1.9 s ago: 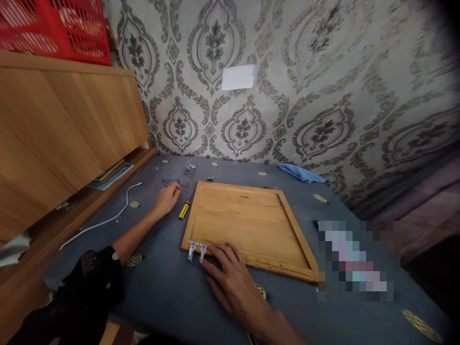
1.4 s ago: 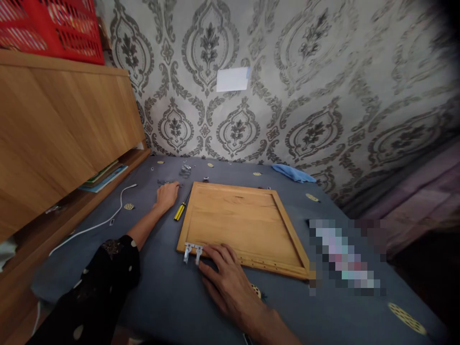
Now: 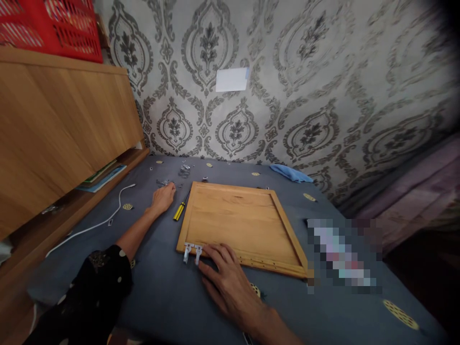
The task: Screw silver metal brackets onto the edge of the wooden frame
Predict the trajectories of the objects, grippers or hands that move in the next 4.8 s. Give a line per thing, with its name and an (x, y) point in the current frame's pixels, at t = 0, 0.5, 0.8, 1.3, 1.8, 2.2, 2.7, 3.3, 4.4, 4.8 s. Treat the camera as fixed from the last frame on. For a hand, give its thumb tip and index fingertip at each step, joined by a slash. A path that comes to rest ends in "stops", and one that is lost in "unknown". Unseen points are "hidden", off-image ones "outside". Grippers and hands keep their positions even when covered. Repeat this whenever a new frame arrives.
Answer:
small silver screw: hidden hidden hidden hidden (174, 190) (172, 203) (182, 229) (180, 235) (201, 244) (202, 244)
left hand: (177, 194)/(174, 190) (177, 193)/(174, 189) (178, 193)/(174, 190) (177, 192)/(173, 189) (177, 193)/(174, 193) (175, 201)/(171, 207) (183, 233)/(177, 236) (182, 238)/(173, 242) (203, 246)/(194, 249) (205, 247)/(195, 250)

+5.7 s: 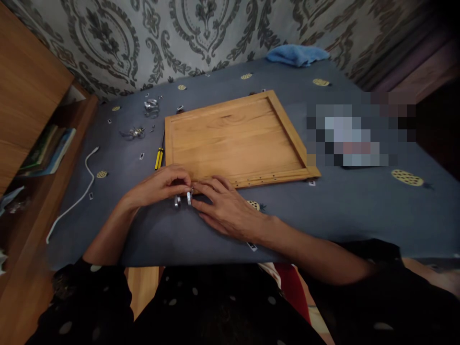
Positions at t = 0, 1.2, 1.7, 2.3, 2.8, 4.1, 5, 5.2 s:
left hand: (194, 187)/(187, 192) (190, 191)/(186, 184) (194, 207)/(190, 181) (193, 207)/(189, 179) (193, 207)/(188, 181) (195, 206)/(191, 192) (195, 206)/(184, 199) (196, 206)/(186, 202)
right hand: (200, 211)/(190, 204) (199, 211)/(190, 204) (200, 211)/(191, 204) (203, 196)/(192, 191) (200, 197)/(190, 193) (200, 199)/(186, 193) (200, 198)/(189, 193) (201, 197)/(190, 194)

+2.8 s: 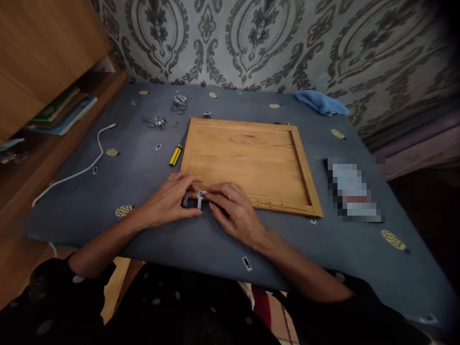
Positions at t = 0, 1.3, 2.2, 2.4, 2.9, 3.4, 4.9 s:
left hand: (199, 210)/(202, 184) (203, 210)/(202, 196) (203, 211)/(193, 201) stops
right hand: (211, 204)/(201, 197) (211, 205)/(198, 195) (211, 204)/(201, 197) (212, 204)/(202, 198) (211, 205)/(202, 200) (211, 204)/(201, 200) (173, 150)/(169, 155)

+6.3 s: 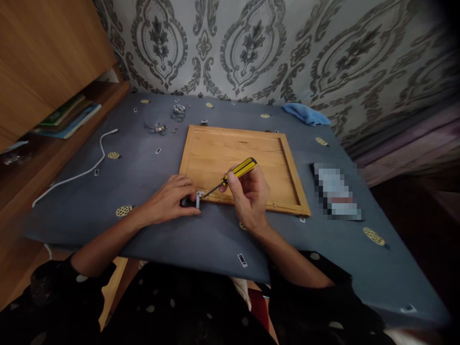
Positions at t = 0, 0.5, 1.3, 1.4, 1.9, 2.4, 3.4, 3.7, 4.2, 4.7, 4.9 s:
yellow and black screwdriver: (232, 176) (229, 177) (219, 174) (218, 170) (213, 169) (217, 169) (220, 170) (223, 173) (220, 171) (225, 169) (225, 170)
right hand: (226, 173)/(232, 177) (223, 176)/(227, 178) (207, 174)/(219, 176) (204, 171)/(218, 172) (204, 173)/(210, 174) (206, 174)/(206, 168) (209, 174)/(206, 174) (203, 178)/(214, 178) (206, 176)/(212, 177) (206, 172)/(216, 175) (208, 172)/(215, 173)

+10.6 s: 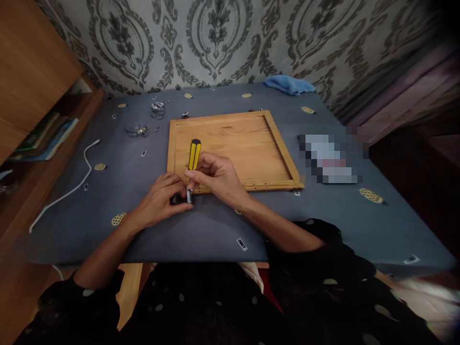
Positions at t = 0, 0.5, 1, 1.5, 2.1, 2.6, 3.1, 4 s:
yellow and black screwdriver: (193, 161) (202, 156) (200, 158) (196, 159) (194, 159) (196, 162) (201, 157) (193, 162)
right hand: (183, 172)/(193, 173) (189, 164)/(190, 159) (188, 165)/(191, 166) (187, 167)/(192, 171) (184, 169)/(192, 171) (184, 171)/(200, 171) (186, 164)/(200, 166) (183, 174)/(195, 175)

